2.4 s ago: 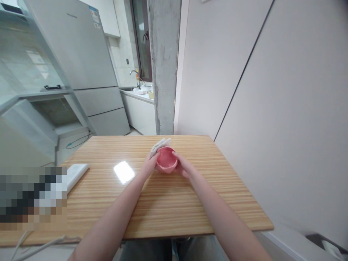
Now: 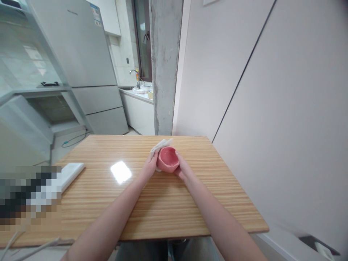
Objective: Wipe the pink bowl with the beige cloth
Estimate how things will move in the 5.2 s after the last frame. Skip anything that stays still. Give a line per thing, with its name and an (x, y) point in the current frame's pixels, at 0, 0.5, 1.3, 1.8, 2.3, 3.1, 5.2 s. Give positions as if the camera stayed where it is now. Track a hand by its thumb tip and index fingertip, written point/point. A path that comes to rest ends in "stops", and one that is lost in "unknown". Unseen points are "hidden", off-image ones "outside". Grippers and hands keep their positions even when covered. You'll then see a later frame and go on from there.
right hand: (174, 150)/(171, 151) (168, 156)/(166, 154) (173, 152)/(170, 152) stops

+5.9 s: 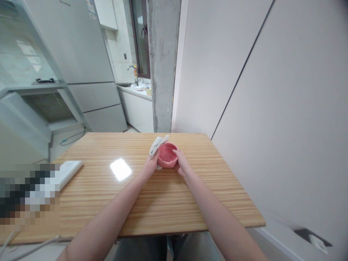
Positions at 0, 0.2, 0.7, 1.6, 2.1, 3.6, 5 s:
pink bowl: (167, 155) (175, 150) (169, 154) (166, 159) (167, 153) (169, 155) (170, 154)
beige cloth: (157, 147) hidden hidden (154, 156) hidden (157, 155) (158, 156)
right hand: (172, 150)/(173, 148) (179, 149)/(180, 145) (174, 150)/(175, 146) (169, 151)/(169, 148) (173, 150)/(172, 147) stops

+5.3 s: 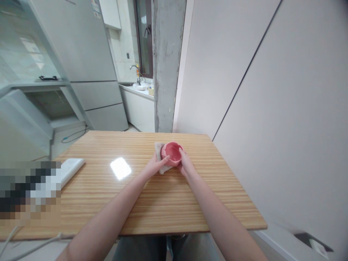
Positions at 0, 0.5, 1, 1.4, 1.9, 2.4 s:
pink bowl: (172, 154) (180, 150) (209, 150) (208, 151) stops
beige cloth: (159, 156) (166, 157) (167, 157) (166, 156) (167, 156) (166, 150)
left hand: (170, 156)/(167, 145) (165, 157)/(164, 150) (163, 158)/(164, 151) (163, 157)/(163, 151) (163, 157)/(163, 150) (160, 149)/(162, 147)
right hand: (178, 148)/(176, 147) (187, 145)/(185, 143) (219, 146)/(220, 147) (218, 149)/(215, 148) (214, 149)/(210, 147) (188, 144)/(188, 139)

